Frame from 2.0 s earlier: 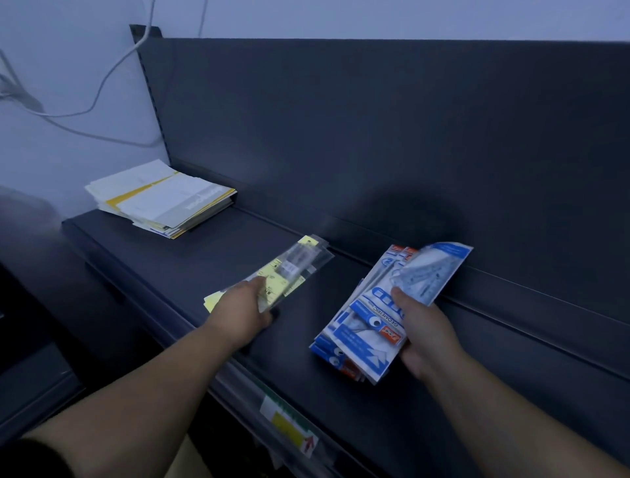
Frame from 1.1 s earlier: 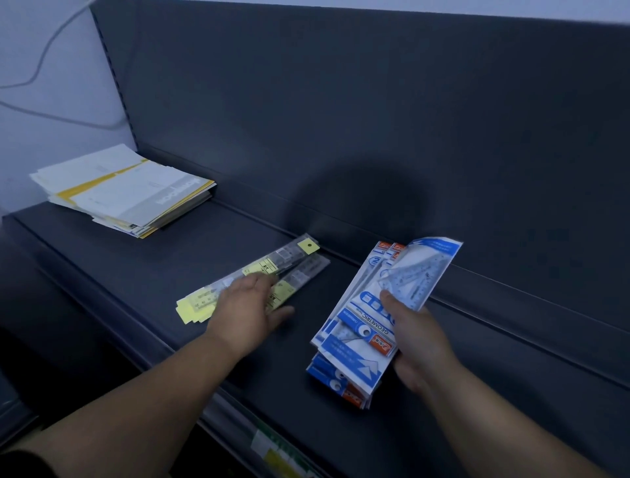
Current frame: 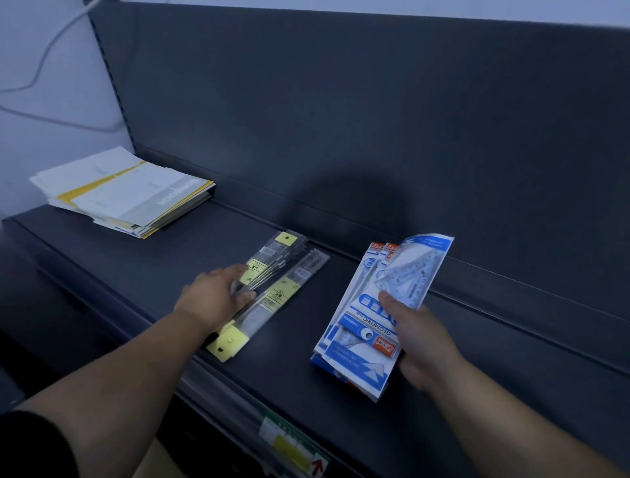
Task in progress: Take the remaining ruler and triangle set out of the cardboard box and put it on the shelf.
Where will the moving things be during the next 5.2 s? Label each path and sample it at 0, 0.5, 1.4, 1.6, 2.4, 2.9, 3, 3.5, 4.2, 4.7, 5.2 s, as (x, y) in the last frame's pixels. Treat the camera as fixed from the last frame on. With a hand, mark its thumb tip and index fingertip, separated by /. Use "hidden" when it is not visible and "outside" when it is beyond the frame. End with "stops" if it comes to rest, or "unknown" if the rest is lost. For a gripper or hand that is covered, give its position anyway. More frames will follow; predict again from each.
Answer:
thick bundle of clear rulers with yellow labels: (246, 277) (236, 271) (230, 277) stops
stack of blue and white triangle set packs: (339, 368) (339, 368) (339, 368) (339, 368) (339, 368) (374, 328) (375, 330) (360, 329) stops
small bunch of blue and white triangle set packs: (348, 301) (342, 298) (384, 332) (399, 351) (436, 367) (424, 369) (424, 369) (438, 369) (481, 414) (449, 354) (449, 354)
bunch of blue and white triangle set packs: (386, 313) (382, 311) (428, 348) (453, 371) (492, 396) (482, 400) (487, 401) (522, 386) (568, 402) (561, 419) (583, 430)
left hand: (254, 290)/(245, 262) (238, 280)/(238, 259) (412, 346)/(410, 328) (429, 359)/(425, 348) (445, 363)/(436, 345) (383, 352)/(360, 302) (388, 340)/(368, 298) (434, 385)/(416, 340) (442, 397)/(488, 384) (522, 397)/(523, 381) (535, 404)/(534, 405)
right hand: (376, 291)/(371, 291) (370, 290)/(365, 290) (426, 317)/(416, 310) (449, 339)/(440, 333) (488, 372)/(481, 365) (476, 364)/(483, 371) (485, 365)/(491, 372) (517, 355)/(522, 357) (556, 376)/(553, 368) (567, 393)/(536, 371) (599, 399)/(573, 383)

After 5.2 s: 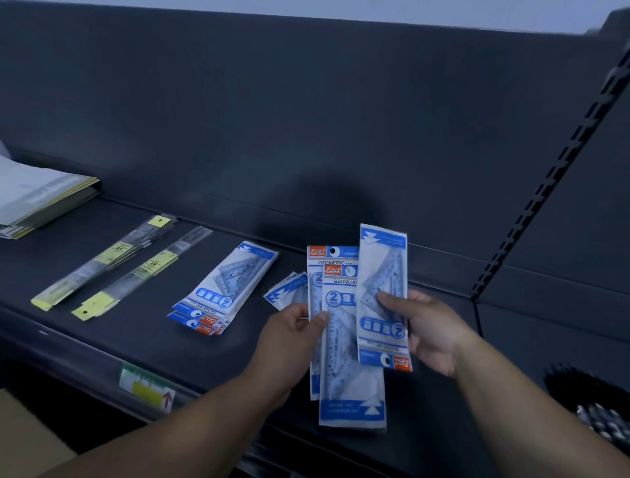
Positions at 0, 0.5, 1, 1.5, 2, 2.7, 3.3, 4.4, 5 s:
small bunch of blue and white triangle set packs: (289, 294) (289, 294) (289, 294) (289, 294) (333, 329) (327, 305) (300, 305) (287, 317) (287, 317)
bunch of blue and white triangle set packs: (364, 323) (377, 315) (339, 338) (382, 300) (326, 330) (324, 304) (298, 303) (286, 314) (286, 314)
left hand: (327, 309)/(331, 313) (344, 315)/(354, 322) (334, 301)/(346, 302) (276, 278)/(281, 292) (312, 319)/(318, 317) (317, 292)/(313, 270) (304, 314)/(280, 282) outside outside
right hand: (374, 299)/(370, 295) (383, 287)/(382, 285) (373, 327)/(350, 304) (387, 292)/(391, 298) (324, 330)/(329, 325) (314, 297)/(317, 281) (301, 314)/(311, 299) outside/(90, 477) outside

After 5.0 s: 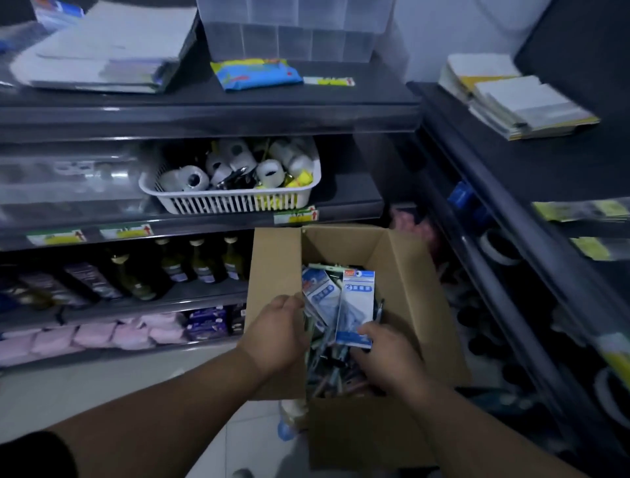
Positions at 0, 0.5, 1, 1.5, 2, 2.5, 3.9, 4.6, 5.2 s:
handful of blue and white triangle set packs: (345, 306) (343, 301) (337, 306) (339, 288) (340, 263) (349, 252) outside outside outside
left hand: (308, 330)/(304, 296) (336, 307)/(316, 296) (330, 300)/(319, 300) (346, 278)/(341, 279) (330, 247)/(330, 248) (335, 211)/(339, 213) outside outside outside
right hand: (352, 345)/(355, 336) (351, 304)/(362, 287) (341, 299)/(363, 280) (341, 295)/(348, 295) (341, 284)/(353, 282) (358, 254)/(354, 250) outside outside outside

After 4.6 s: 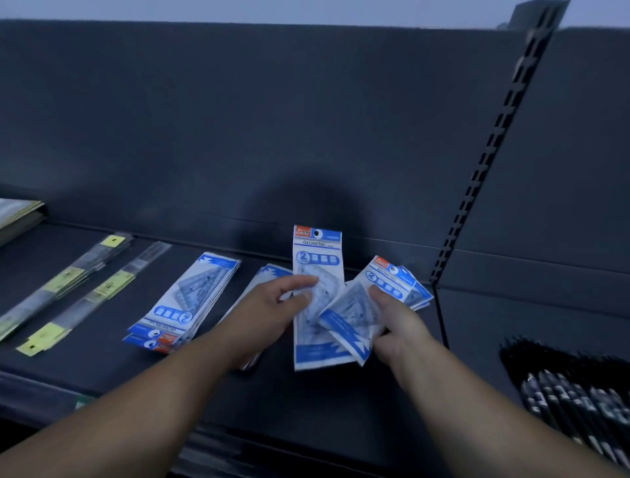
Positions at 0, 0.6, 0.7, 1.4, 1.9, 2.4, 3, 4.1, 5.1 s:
handful of blue and white triangle set packs: (359, 306) (353, 305) (357, 308) (381, 301) (376, 299) (343, 314) (324, 314) (318, 317) (333, 313)
left hand: (310, 300)/(320, 278) (320, 339)/(322, 297) (326, 346)/(327, 308) (285, 290)/(290, 284) (287, 308)/(303, 285) (297, 312)/(317, 279) (264, 280)/(271, 283) (276, 307)/(256, 275) (308, 292)/(310, 293)
right hand: (359, 287)/(358, 291) (352, 281)/(346, 291) (350, 281)/(349, 289) (385, 273)/(381, 278) (371, 278)/(365, 280) (334, 294)/(325, 294) (323, 286)/(308, 294) (312, 294)/(312, 301) (347, 297)/(349, 297)

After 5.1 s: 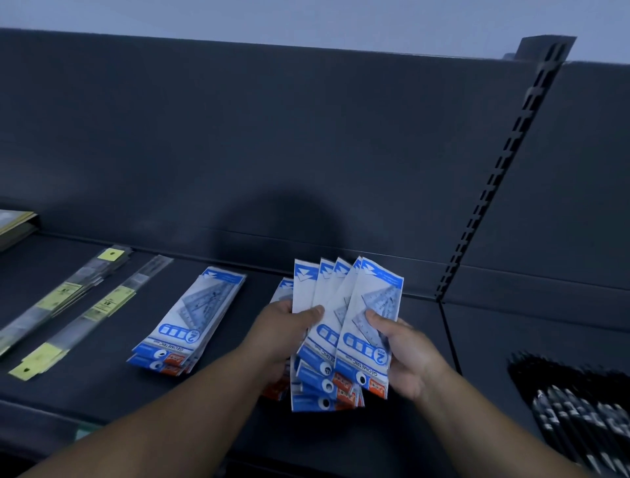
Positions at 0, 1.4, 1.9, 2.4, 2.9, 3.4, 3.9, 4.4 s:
stack of blue and white triangle set packs: (189, 320) (205, 325) (242, 333) (248, 335) (241, 335) (248, 334) (251, 334) (222, 316)
small bunch of blue and white triangle set packs: (282, 335) (282, 335) (319, 350) (307, 349) (309, 348) (311, 346) (312, 343) (290, 339)
bunch of blue and white triangle set packs: (282, 333) (282, 333) (317, 347) (306, 347) (309, 346) (313, 344) (313, 341) (303, 338)
handful of blue and white triangle set packs: (346, 331) (295, 335) (317, 334) (307, 337) (310, 341) (316, 339) (316, 336) (309, 335)
left hand: (322, 310)/(323, 311) (231, 303)/(218, 279) (258, 309)/(248, 284) (273, 334)/(257, 288) (273, 376)/(287, 322) (274, 348)/(275, 295) (279, 370)/(276, 303) (251, 340)/(245, 285)
right hand: (360, 315)/(359, 314) (301, 320)/(311, 320) (313, 321)/(323, 318) (278, 349)/(321, 305) (290, 354)/(312, 299) (291, 333)/(310, 295) (287, 337)/(311, 291) (275, 341)/(308, 293)

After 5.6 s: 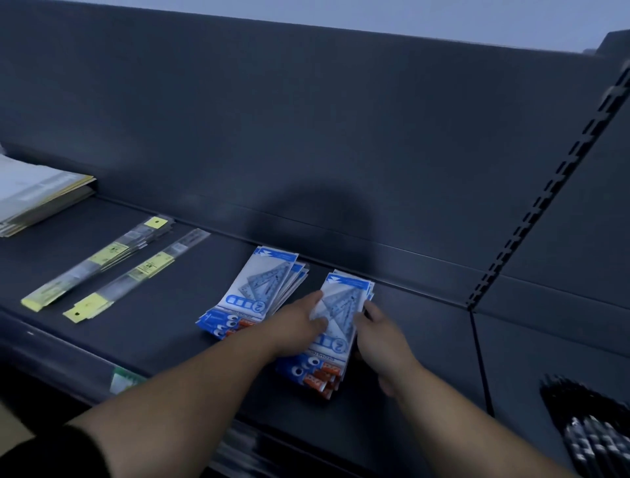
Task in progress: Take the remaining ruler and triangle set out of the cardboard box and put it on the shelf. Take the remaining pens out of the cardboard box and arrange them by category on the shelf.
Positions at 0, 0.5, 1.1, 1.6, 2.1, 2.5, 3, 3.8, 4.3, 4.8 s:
stack of blue and white triangle set packs: (254, 294) (264, 292) (284, 289) (276, 280) (276, 280) hidden hidden hidden hidden hidden
left hand: (329, 316)/(322, 285) (282, 301)/(249, 267) (275, 327)/(255, 269) (57, 477)/(8, 451) outside outside outside outside outside outside
right hand: (354, 311)/(341, 303) (308, 270)/(308, 264) (274, 289)/(272, 280) (167, 376)/(172, 325) outside outside outside outside outside outside

